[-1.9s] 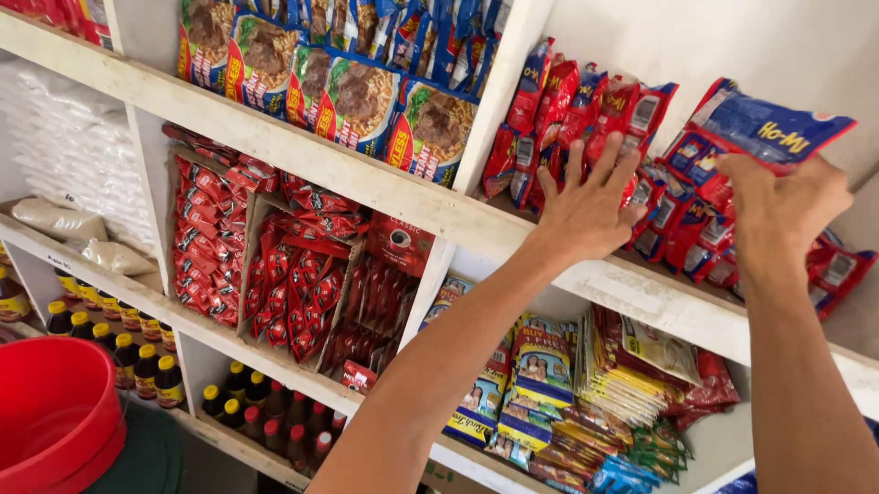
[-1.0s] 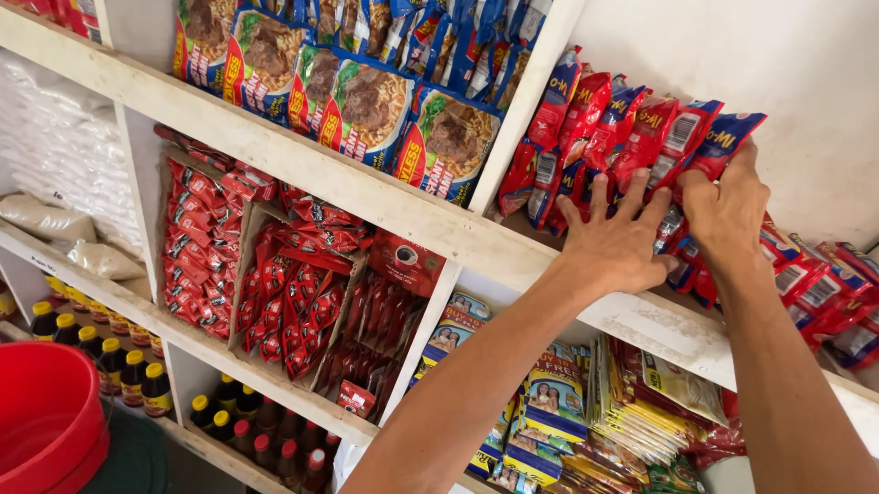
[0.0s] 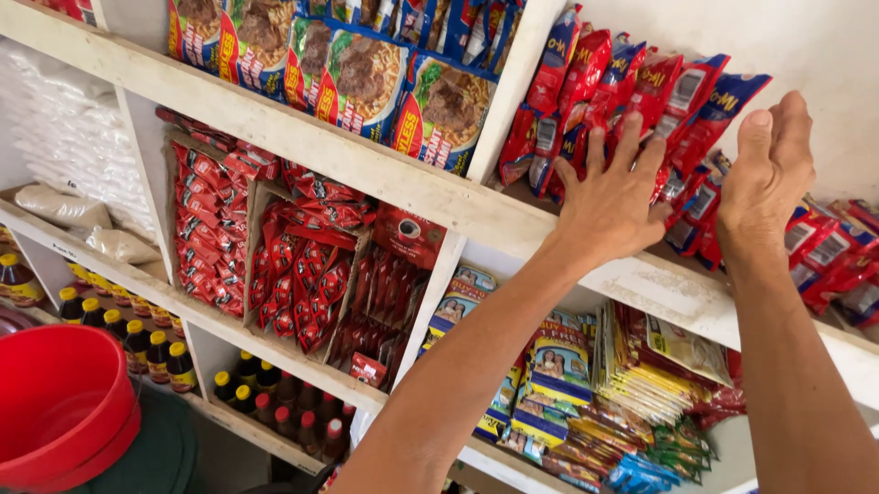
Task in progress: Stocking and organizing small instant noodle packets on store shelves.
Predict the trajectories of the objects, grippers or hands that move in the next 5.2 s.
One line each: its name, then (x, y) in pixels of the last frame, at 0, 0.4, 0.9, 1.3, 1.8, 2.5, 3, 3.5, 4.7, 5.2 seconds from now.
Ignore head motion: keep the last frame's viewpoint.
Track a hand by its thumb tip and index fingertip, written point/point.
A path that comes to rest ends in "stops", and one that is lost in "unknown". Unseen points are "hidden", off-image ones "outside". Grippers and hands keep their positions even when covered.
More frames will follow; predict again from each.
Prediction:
left hand: (665, 219)/(657, 141) (660, 195)/(657, 144) (660, 199)/(655, 156) (681, 231)/(672, 174) (467, 430)/(461, 377) outside outside outside outside outside
right hand: (759, 112)/(786, 96) (731, 177)/(773, 133) (721, 205)/(748, 173) (697, 245)/(698, 208) (620, 410)/(634, 387) outside outside outside outside outside

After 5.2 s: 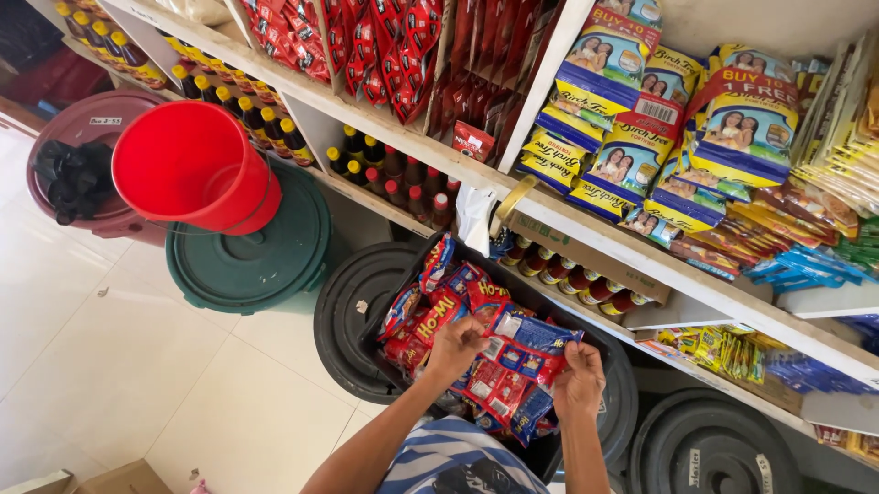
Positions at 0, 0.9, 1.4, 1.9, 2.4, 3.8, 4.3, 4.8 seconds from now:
red and blue Ho-Mi noodle packet: (526, 346) (524, 354) (525, 354) (521, 347) (532, 333) (518, 325) (539, 343) (528, 339)
left hand: (487, 341)/(479, 340) (497, 321)/(490, 318) (500, 309)/(500, 310) (501, 301)/(500, 303) (495, 324)/(488, 323) (516, 324)/(512, 298) (520, 340)/(523, 324) (512, 355)/(503, 314)
right hand: (572, 345)/(577, 347) (581, 343)/(583, 344) (577, 342)/(576, 343) (546, 353)/(545, 334) (551, 356)/(559, 329) (547, 365)/(568, 332) (581, 324)/(579, 327) (528, 359)/(543, 335)

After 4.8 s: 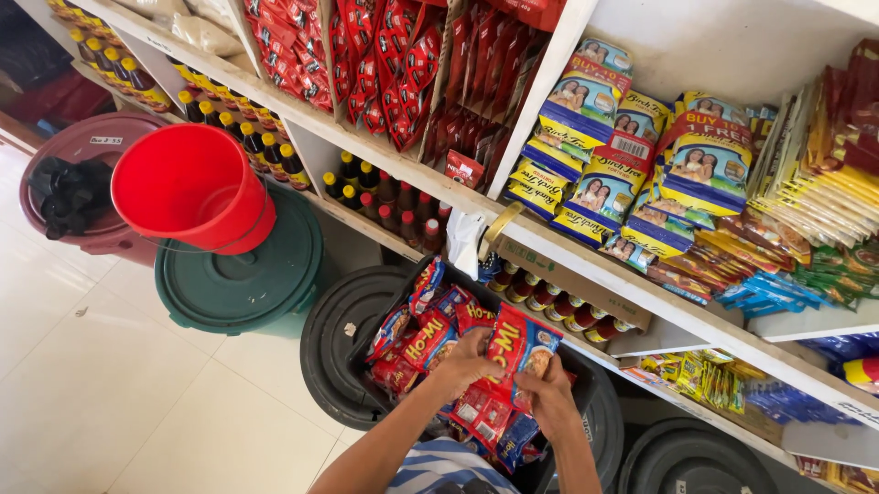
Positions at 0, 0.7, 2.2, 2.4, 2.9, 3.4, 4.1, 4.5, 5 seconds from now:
red and blue Ho-Mi noodle packet: (519, 355) (508, 354) (621, 314) (697, 279) outside hidden outside outside outside
left hand: (503, 371)/(495, 332) (497, 362)/(494, 338) (581, 245)/(592, 253) (633, 272)/(642, 230) outside outside outside outside outside
right hand: (518, 376)/(532, 354) (509, 372)/(549, 334) (630, 340)/(634, 321) (695, 316)/(703, 295) outside unknown

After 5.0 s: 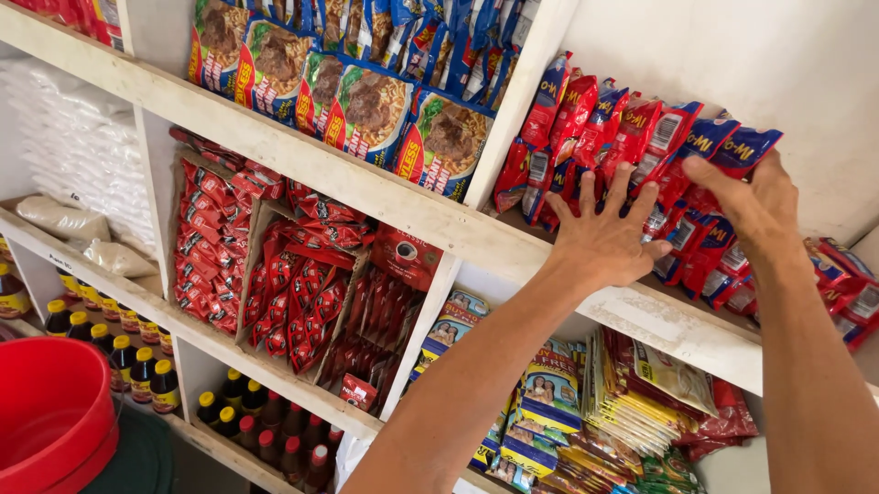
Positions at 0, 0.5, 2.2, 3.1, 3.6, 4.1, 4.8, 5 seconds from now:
left hand: (669, 246)/(653, 184) (672, 245)/(656, 184) (477, 476)/(486, 429) outside outside outside outside outside
right hand: (692, 162)/(724, 144) (690, 172)/(729, 150) (603, 448)/(615, 414) outside outside outside outside outside

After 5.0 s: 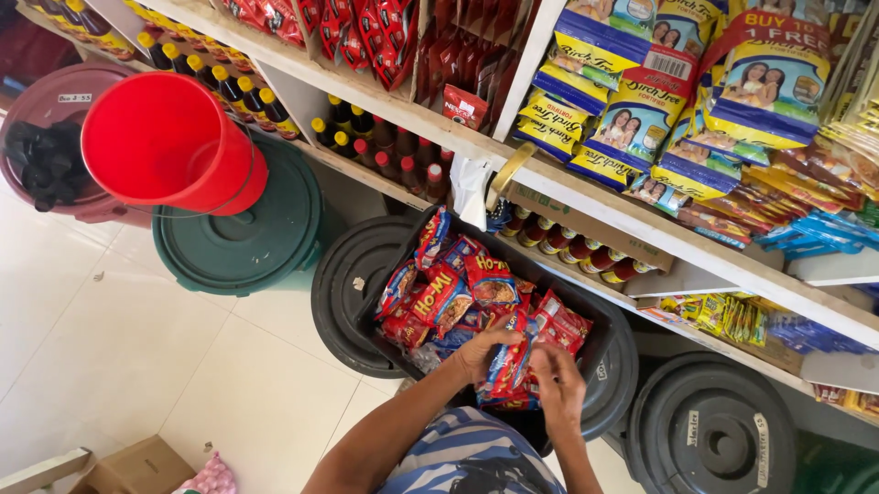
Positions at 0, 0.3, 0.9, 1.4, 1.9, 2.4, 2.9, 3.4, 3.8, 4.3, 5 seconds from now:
red and blue Ho-Mi noodle packet: (512, 365) (511, 359) (516, 366) (516, 361) (515, 355) (512, 330) (509, 319) (515, 314) (527, 326) (542, 337) (530, 324)
left hand: (515, 339)/(518, 308) (511, 325)/(542, 343) (512, 347)/(536, 359) (516, 345)/(549, 362) (509, 324)/(546, 341) (506, 302)/(544, 323) (511, 304)/(530, 307) (514, 322)/(513, 301) (485, 296)/(495, 280) (507, 285)/(528, 285) (490, 281)/(512, 282)
right hand: (536, 356)/(537, 348) (547, 339)/(551, 322) (545, 326)/(545, 319) (558, 329)/(555, 325) (563, 337)/(558, 343) (585, 324)/(576, 325) (545, 351)/(535, 360) (557, 346)/(558, 347) (581, 338)/(580, 337) (583, 331)/(583, 333) (569, 338)/(568, 335)

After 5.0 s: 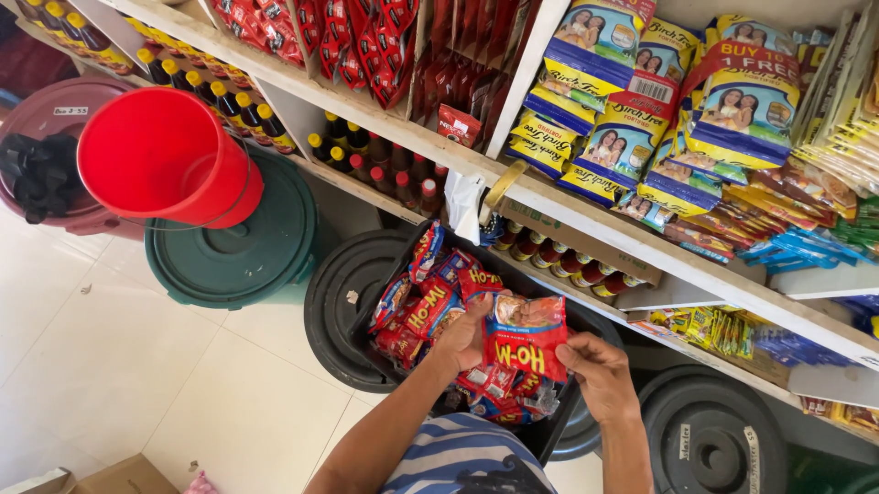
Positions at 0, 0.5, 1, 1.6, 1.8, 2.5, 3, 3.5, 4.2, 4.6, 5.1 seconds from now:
red and blue Ho-Mi noodle packet: (526, 336) (531, 331) (538, 341) (579, 334) (597, 338) (731, 306) (796, 299) outside hidden hidden hidden
left hand: (487, 293)/(508, 295) (509, 321)/(514, 302) (517, 306)/(516, 305) (536, 317)/(538, 301) (551, 314)/(558, 299) (686, 255)/(682, 247) (774, 248)/(772, 232) outside unknown
right hand: (563, 350)/(563, 348) (582, 333)/(578, 328) (557, 375)/(550, 328) (582, 348)/(591, 333) (595, 354)/(604, 335) (716, 325)/(741, 292) (749, 320)/(799, 276) outside unknown

